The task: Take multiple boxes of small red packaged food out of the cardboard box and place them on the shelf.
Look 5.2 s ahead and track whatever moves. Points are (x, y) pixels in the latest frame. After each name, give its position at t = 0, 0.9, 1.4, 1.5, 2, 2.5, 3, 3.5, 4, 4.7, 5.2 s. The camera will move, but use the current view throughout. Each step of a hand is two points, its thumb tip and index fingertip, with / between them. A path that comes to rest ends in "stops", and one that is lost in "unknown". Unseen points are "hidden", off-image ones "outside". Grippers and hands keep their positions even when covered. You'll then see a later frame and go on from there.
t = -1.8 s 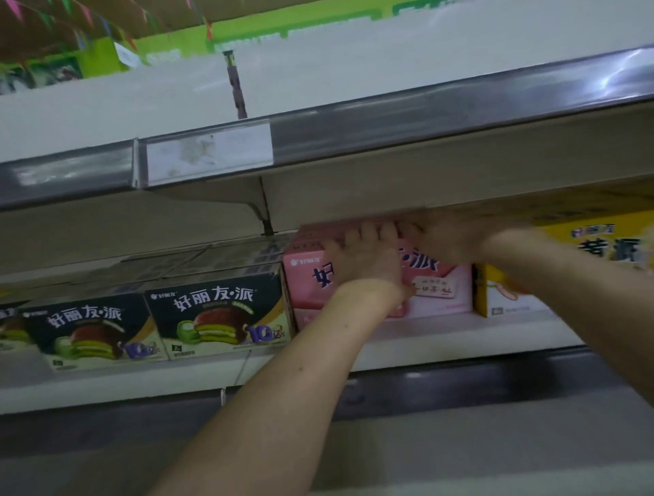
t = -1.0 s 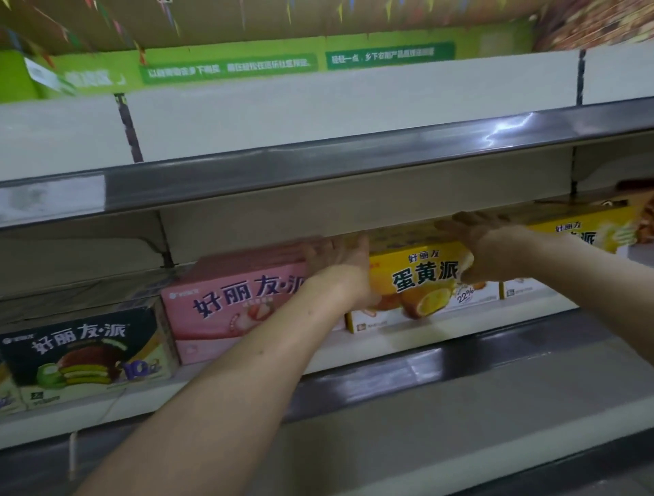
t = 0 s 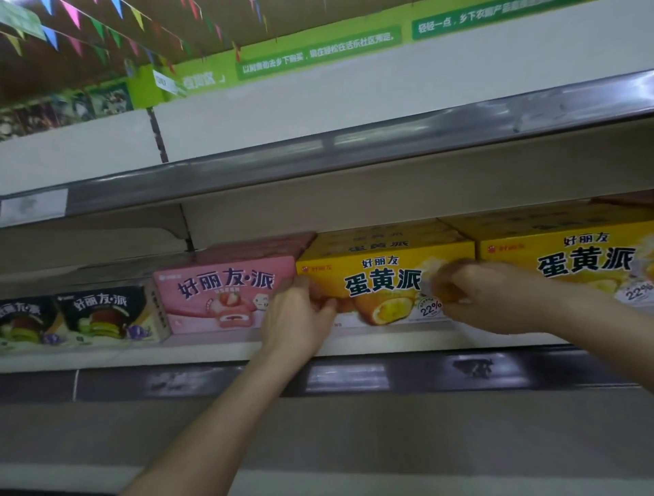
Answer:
left hand: (335, 299)/(321, 295) (436, 329)/(419, 289) (604, 306)/(558, 275) (626, 302)/(571, 285) outside/(620, 203) outside/(585, 217) (640, 262)/(586, 223) (643, 266)/(575, 226) (647, 265)/(575, 216) outside unknown
right hand: (438, 300)/(423, 291) (467, 323)/(452, 289) (651, 296)/(626, 275) outside/(653, 275) outside (589, 171)/(577, 186) (573, 177)/(566, 188) (556, 201)/(559, 209) (639, 265)/(618, 208) outside outside

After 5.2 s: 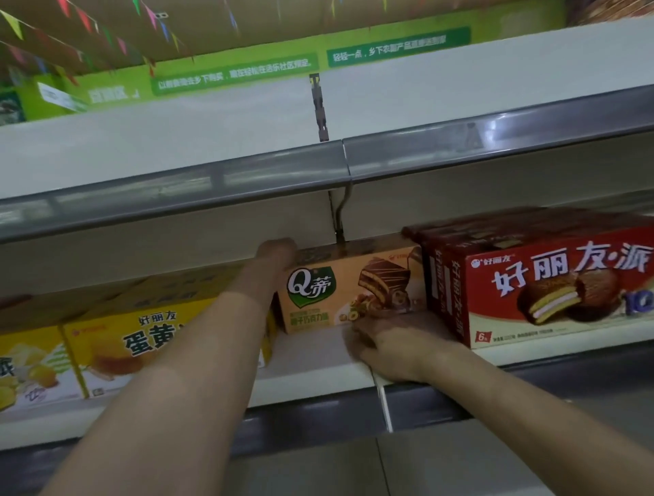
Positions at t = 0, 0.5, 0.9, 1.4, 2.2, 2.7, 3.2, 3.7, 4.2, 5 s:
right hand: (348, 338)/(353, 335) (343, 342)/(346, 338) (343, 342)/(347, 335) (342, 343)/(347, 334) (383, 310)/(371, 288) (620, 344)/(587, 305) outside/(641, 210) (615, 180)/(592, 198) (595, 198)/(576, 212) (538, 204)/(542, 216)

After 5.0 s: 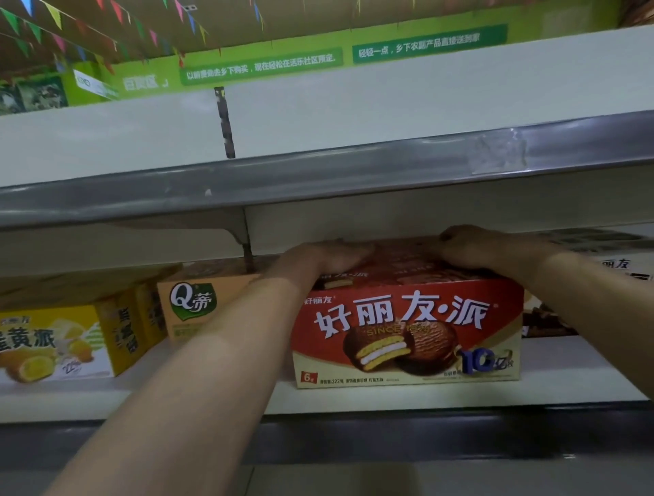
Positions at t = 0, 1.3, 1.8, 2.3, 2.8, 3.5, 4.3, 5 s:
left hand: (381, 244)/(365, 248) (433, 336)/(415, 277) (613, 302)/(568, 260) (609, 305)/(594, 237) (592, 299)/(592, 236) (571, 298)/(563, 239) (581, 297)/(548, 244) (542, 313)/(546, 235)
right hand: (415, 240)/(433, 252) (467, 337)/(444, 262) (612, 243)/(597, 230) (639, 228)/(629, 216) (607, 233)/(608, 251) (591, 230)/(588, 247) (625, 234)/(606, 236) (629, 301)/(602, 232)

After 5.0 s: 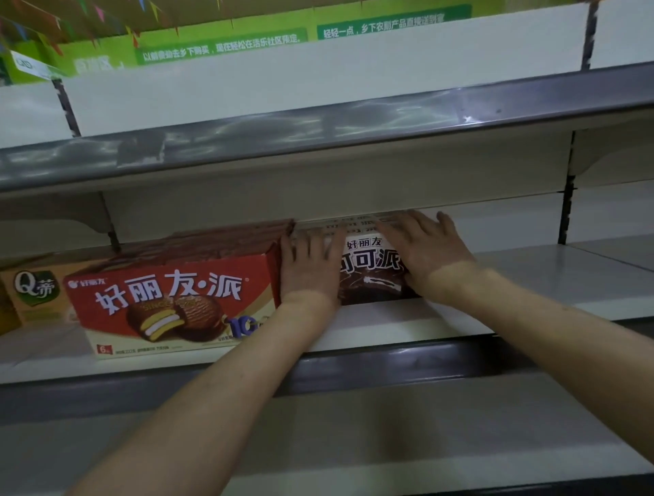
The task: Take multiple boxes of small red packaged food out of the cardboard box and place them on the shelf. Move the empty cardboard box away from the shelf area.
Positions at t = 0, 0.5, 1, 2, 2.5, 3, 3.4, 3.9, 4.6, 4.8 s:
left hand: (340, 285)/(336, 216) (322, 294)/(325, 248) (263, 267)/(257, 271) (258, 415)/(267, 385) outside unknown
right hand: (401, 272)/(380, 213) (407, 295)/(389, 268) (302, 315)/(275, 282) (296, 472)/(303, 405) outside unknown

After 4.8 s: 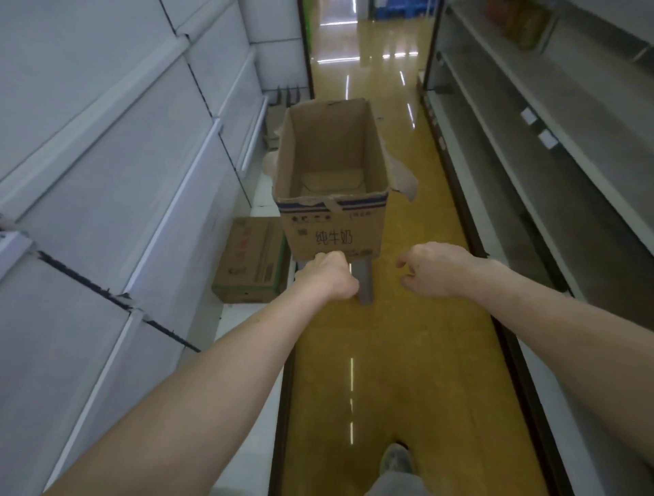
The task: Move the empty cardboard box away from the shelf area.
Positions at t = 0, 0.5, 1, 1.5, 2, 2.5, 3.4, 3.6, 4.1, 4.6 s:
open brown cardboard box: (332, 182) (332, 182) (332, 182) (340, 177) (346, 177) (383, 174) (436, 154) (433, 141) (420, 104) (413, 72)
left hand: (355, 283)/(343, 265) (334, 229)/(324, 220) (321, 202)/(316, 187) (314, 211)/(315, 215) (320, 207)/(321, 210) (368, 173)/(368, 173) (441, 126)/(439, 123) (437, 111)/(435, 107) (420, 69)/(420, 66) (418, 35)/(418, 32)
right hand: (399, 273)/(393, 263) (363, 213)/(356, 200) (340, 201)/(334, 187) (346, 215)/(341, 216) (350, 206)/(350, 209) (394, 173)/(395, 175) (468, 121)/(467, 122) (461, 105)/(459, 106) (443, 64)/(442, 63) (438, 31)/(438, 30)

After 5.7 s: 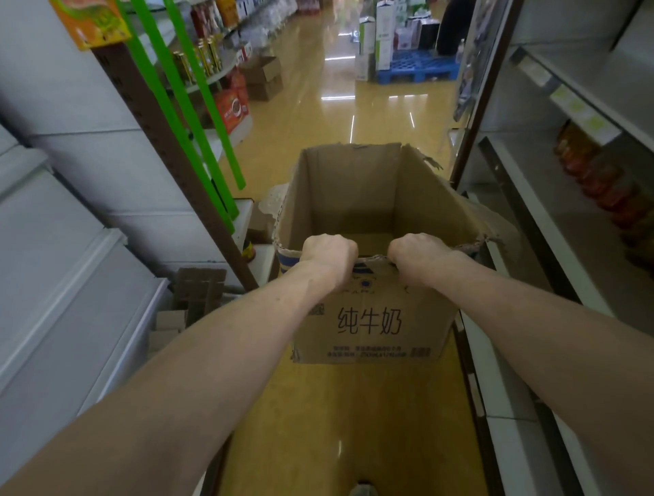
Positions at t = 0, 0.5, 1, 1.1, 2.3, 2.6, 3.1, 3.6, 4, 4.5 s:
open brown cardboard box: (370, 251) (374, 180) (384, 128) (381, 123) (352, 79) (346, 69) (308, 76) (270, 82) (241, 91) (220, 114)
left hand: (348, 265)/(348, 265) (356, 190)/(354, 189) (368, 136)/(369, 136) (366, 130)/(366, 131) (342, 79)/(341, 78) (337, 73)/(337, 71) (300, 82)/(300, 79) (266, 86)/(263, 86) (242, 97)/(240, 97) (231, 123)/(231, 124)
right hand: (396, 272)/(391, 269) (395, 192)/(389, 187) (399, 133)/(395, 132) (397, 127)/(392, 127) (360, 74)/(359, 74) (353, 67)/(352, 67) (312, 72)/(314, 68) (272, 78)/(274, 75) (245, 86)/(245, 88) (233, 113)/(234, 112)

